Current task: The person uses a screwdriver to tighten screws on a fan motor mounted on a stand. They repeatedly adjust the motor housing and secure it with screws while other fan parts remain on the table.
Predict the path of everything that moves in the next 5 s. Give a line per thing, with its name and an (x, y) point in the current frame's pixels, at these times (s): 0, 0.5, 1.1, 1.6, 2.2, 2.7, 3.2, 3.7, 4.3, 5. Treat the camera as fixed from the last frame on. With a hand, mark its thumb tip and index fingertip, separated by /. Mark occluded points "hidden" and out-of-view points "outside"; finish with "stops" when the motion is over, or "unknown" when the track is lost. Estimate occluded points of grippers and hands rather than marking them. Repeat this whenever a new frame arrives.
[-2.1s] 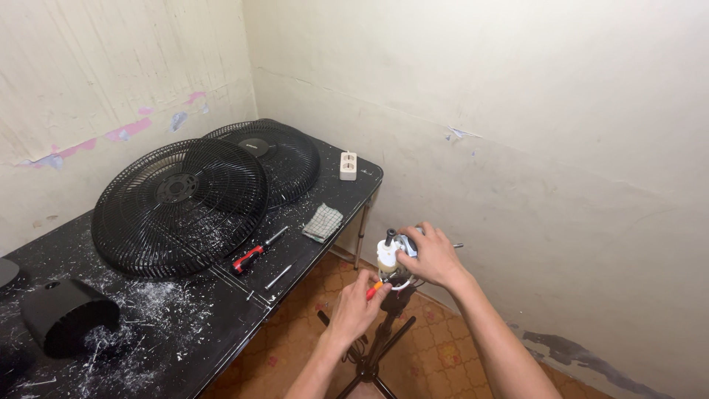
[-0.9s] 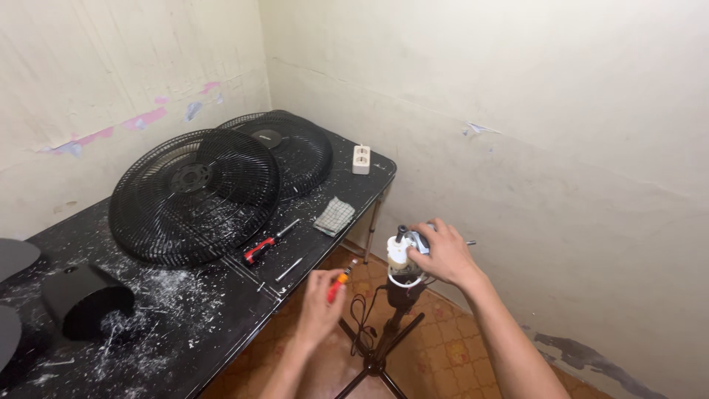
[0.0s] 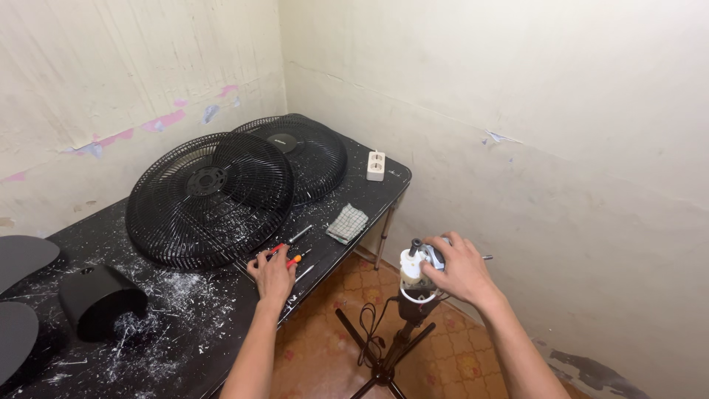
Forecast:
small metal screw: hidden hidden hidden hidden (397, 279) (400, 288) (371, 303) (352, 291) (280, 325) (215, 379)
left hand: (294, 265)/(287, 246) (339, 266)/(332, 265) (422, 288)/(419, 288) (412, 290)/(412, 287) (389, 280)/(393, 276) (397, 291)/(398, 288) (323, 273)/(382, 244) (305, 265)/(359, 235) (227, 302)/(286, 264) (177, 360)/(185, 350)
right hand: (424, 264)/(424, 241) (423, 265)/(423, 242) (425, 266)/(425, 242) (423, 268)/(424, 243) (424, 270)/(436, 242) (405, 301)/(406, 289) (379, 312)/(382, 302) (372, 333)/(369, 311) (298, 335)/(295, 324) (187, 370)/(183, 359)

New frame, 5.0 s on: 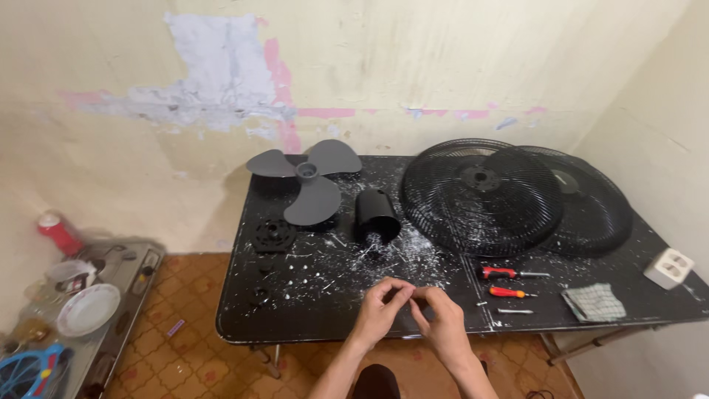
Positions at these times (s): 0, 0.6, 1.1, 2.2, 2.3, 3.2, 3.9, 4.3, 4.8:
small metal screw: (416, 326) (360, 319) hidden (305, 291) (305, 291) (304, 290) (311, 273) (311, 273) hidden
left hand: (408, 291)/(412, 288) (372, 323)/(377, 315) (312, 301)/(310, 294) (309, 297)/(302, 289) (309, 297)/(301, 287) (308, 296)/(301, 290) (305, 292)/(301, 292) (396, 295)/(391, 292) outside/(626, 365)
right hand: (411, 304)/(415, 295) (380, 327)/(381, 302) (383, 307)/(390, 290) (385, 305)/(390, 290) (385, 305)/(390, 290) (386, 306)/(389, 291) (444, 342)/(444, 326) outside outside

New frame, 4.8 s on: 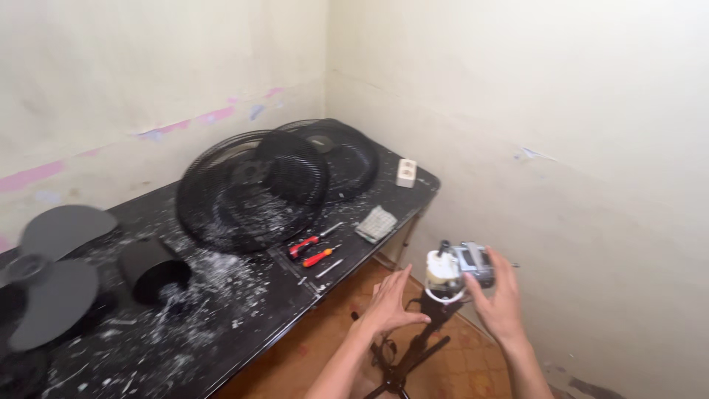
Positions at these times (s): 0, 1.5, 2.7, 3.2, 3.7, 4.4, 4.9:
red and orange screwdriver: (320, 257) (320, 257) (320, 257) (320, 257) (318, 255) (316, 252) (358, 249)
fan motor on black stand: (460, 269) (453, 270) (484, 269) (468, 264) (456, 266) (460, 268) (462, 264)
left hand: (429, 323)/(407, 263) (449, 310)/(418, 286) (475, 308)/(459, 278) (458, 303)/(442, 273) (338, 258)/(342, 252) (309, 260)/(304, 257) (354, 256)/(350, 243)
right hand: (467, 275)/(489, 246) (461, 273)/(461, 242) (487, 272)/(500, 247) (469, 267)/(483, 242) (457, 272)/(473, 248) (461, 275)/(476, 249) (461, 270)/(471, 233)

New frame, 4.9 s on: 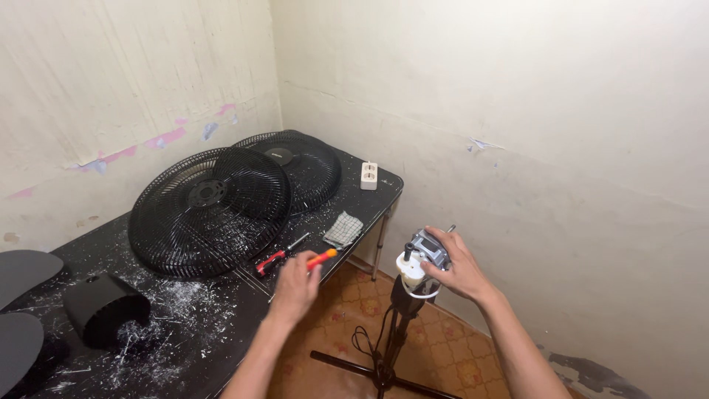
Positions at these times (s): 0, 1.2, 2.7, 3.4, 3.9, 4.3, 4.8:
red and orange screwdriver: (322, 258) (403, 281) (404, 275) (405, 272) (403, 275) (408, 272) (408, 270)
left hand: (320, 266)/(314, 254) (401, 286)/(402, 268) (400, 280)/(390, 275) (399, 275)/(391, 269) (401, 276)/(389, 268) (405, 276)/(398, 273) (405, 274)/(398, 268)
right hand: (423, 266)/(429, 228) (422, 265)/(426, 228) (423, 267)/(432, 229) (425, 265)/(440, 233) stops

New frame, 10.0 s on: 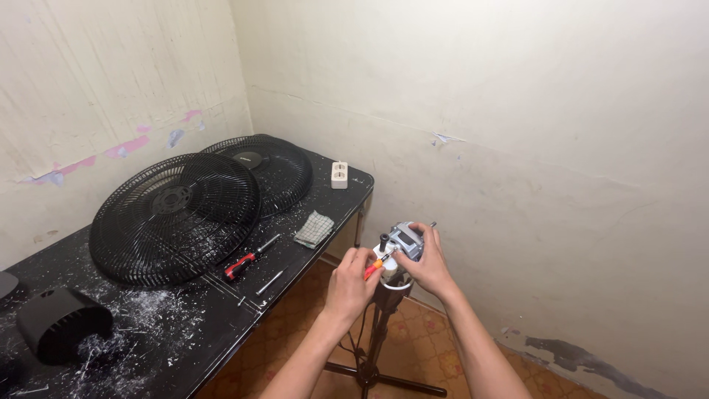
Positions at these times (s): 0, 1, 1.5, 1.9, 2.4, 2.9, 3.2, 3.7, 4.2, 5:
red and orange screwdriver: (374, 267) (355, 270) (346, 271) (262, 265) (262, 265) (265, 262) (258, 272) stops
left hand: (382, 267)/(373, 259) (373, 273)/(385, 248) (344, 277)/(349, 261) (265, 270)/(258, 251) (263, 272)/(257, 253) (258, 269)/(262, 266) (290, 269)/(294, 268) (389, 258)/(385, 243) stops

